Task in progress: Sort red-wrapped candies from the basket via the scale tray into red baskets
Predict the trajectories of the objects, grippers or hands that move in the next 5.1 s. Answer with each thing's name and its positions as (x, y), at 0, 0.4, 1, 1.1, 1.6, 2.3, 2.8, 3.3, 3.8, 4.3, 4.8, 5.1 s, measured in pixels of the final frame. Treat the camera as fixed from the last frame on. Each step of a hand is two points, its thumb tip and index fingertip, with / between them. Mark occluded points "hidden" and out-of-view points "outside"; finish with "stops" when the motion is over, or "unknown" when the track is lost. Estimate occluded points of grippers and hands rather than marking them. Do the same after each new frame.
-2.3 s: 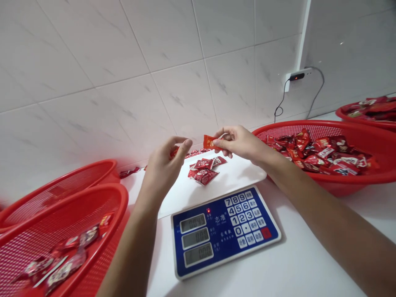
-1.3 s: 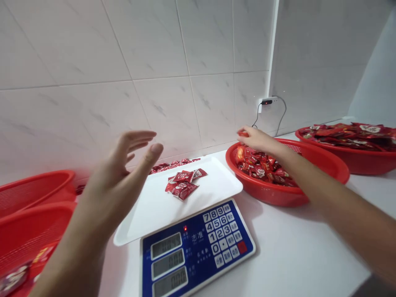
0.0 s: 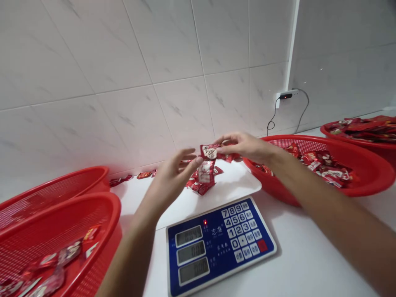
red candy with white label: (206, 172) (221, 176) stops
dark red candy packet with cream logo: (209, 152) (211, 150) (191, 158) (187, 159) (199, 185) (218, 190) stops
few red and yellow candies: (230, 155) (227, 157) (220, 167) (222, 165) (224, 161) (225, 161) (228, 160) (231, 159) (242, 145) hidden hidden hidden
small red and white candy: hidden hidden hidden hidden hidden hidden hidden (192, 182) (184, 183) (174, 182) (230, 135) hidden
left hand: (205, 158)/(201, 153) (197, 163)/(194, 156) (200, 159)/(195, 158) (193, 159)/(190, 158) (203, 172)/(200, 169) (200, 163)/(199, 165) (202, 164)/(200, 167) (194, 168)/(193, 169) (189, 186)/(190, 184) (172, 182)/(167, 179) (234, 138)/(231, 134) (259, 168)/(266, 157)
right hand: (215, 151)/(211, 149) (213, 151)/(211, 148) (202, 162)/(203, 159) (205, 160)/(204, 157) (212, 153)/(207, 153) (212, 152)/(206, 153) (215, 151)/(209, 150) (217, 155)/(211, 154) (222, 142)/(224, 148) (288, 145)/(282, 147) (288, 174)/(283, 173) (284, 168)/(275, 162)

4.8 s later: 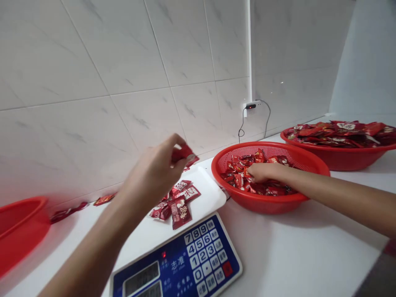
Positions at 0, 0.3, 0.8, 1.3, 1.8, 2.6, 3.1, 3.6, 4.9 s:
bunch of red-wrapped candies: (165, 205) (165, 205) (165, 205) (165, 205) (165, 205) (176, 198) (153, 201) (126, 204) hidden
small flat orange-red candy: hidden hidden (185, 163) (169, 193) (169, 193) (169, 193) (169, 193) (110, 229) hidden
left hand: (190, 158)/(188, 154) (218, 188)/(225, 174) (120, 203)/(127, 198) (121, 205)/(129, 201) (165, 195)/(161, 175) (180, 198)/(184, 187) unknown
right hand: (256, 184)/(251, 183) (252, 178)/(245, 172) (192, 157)/(189, 158) (199, 139)/(201, 128) (206, 137)/(207, 127) (206, 136)/(206, 128) (227, 149)/(224, 144) (259, 192)/(249, 179) (181, 176)/(178, 162)

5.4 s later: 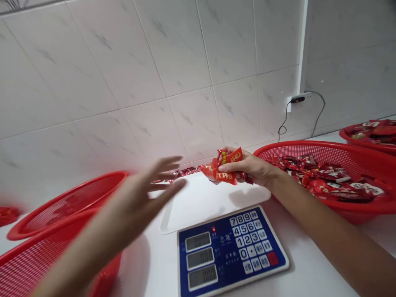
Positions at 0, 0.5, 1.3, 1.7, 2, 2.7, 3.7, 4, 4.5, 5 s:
large red and gold candy packet: (215, 171) (211, 176) (217, 196) (215, 196) (214, 195) (202, 196) stops
small orange-red sachet: (234, 156) (233, 160) (240, 152) (239, 153) (236, 156) (225, 177) (229, 192) stops
small red and yellow candy: (222, 157) (224, 161) (228, 152) (226, 154) (224, 156) hidden (205, 168) (205, 168) (205, 168) (212, 164)
red and black candy: hidden hidden hidden hidden hidden hidden (228, 165) (224, 167) (223, 184) (223, 184)
small dark red candy: (243, 177) (236, 178) (244, 173) (243, 176) (242, 179) (241, 197) (246, 182) (245, 183) (243, 170) (230, 180)
right hand: (217, 170)/(220, 161) (216, 166)/(222, 167) (220, 161)/(227, 158) (219, 163)/(221, 157) (216, 165)/(219, 161) (217, 192)/(219, 188) (222, 168)/(217, 161) (220, 170)/(215, 163) (226, 151)/(224, 151) (212, 167)/(212, 165)

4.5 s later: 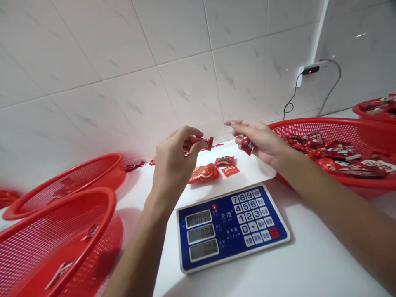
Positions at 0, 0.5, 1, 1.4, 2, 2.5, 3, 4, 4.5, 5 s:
small red and yellow candy: (203, 143) (212, 137) hidden hidden hidden hidden hidden hidden hidden hidden
small dark red candy: (247, 146) (234, 154) hidden hidden hidden hidden hidden hidden hidden hidden
red candy with round white logo: hidden hidden hidden hidden (290, 125) (219, 153) (237, 140) (211, 149) (229, 178) (229, 178)
small red candy: hidden hidden hidden hidden hidden (204, 148) (202, 148) (217, 166) stops
dark maroon candy: hidden hidden hidden hidden (283, 110) (211, 133) (229, 120) (221, 123) (212, 130) (207, 139)
small red candy: hidden hidden hidden hidden hidden hidden (242, 124) (235, 127) (230, 129) (228, 129)
left hand: (202, 143)/(203, 138) (217, 144)/(213, 134) (203, 138)/(200, 126) (207, 140)/(206, 132) (203, 138)/(202, 137) (215, 151)/(217, 151) (204, 151)/(204, 155) (213, 152)/(209, 158) (215, 144)/(208, 141) (206, 146)/(205, 150)
right hand: (228, 125)/(225, 125) (212, 139)/(212, 138) (300, 143)/(296, 138) unknown

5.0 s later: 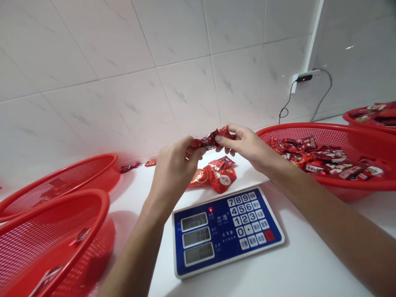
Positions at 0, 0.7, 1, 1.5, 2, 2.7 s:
large red and gold candy packet: (198, 177) (198, 177) (198, 177) (198, 177) (209, 171) (224, 166)
red and black candy: (225, 163) (225, 163) (225, 163) (225, 163) (225, 163) (238, 160)
red candy with round white logo: (224, 180) (224, 180) (224, 180) (224, 180) (229, 181) (231, 168)
dark maroon candy: (205, 142) (218, 166) (218, 166) (218, 166) (221, 165) hidden
small red candy: (225, 133) (231, 123) (230, 123) (224, 139) (262, 107) hidden
left hand: (204, 149)/(203, 153) (194, 142)/(189, 149) (197, 144)/(193, 151) (197, 145)/(193, 152) (228, 181)/(221, 150) (229, 174)/(228, 166)
right hand: (212, 136)/(215, 141) (228, 121)/(227, 127) (226, 121)/(226, 129) (218, 140)/(214, 141) (257, 107)/(251, 111) (288, 120)/(281, 115)

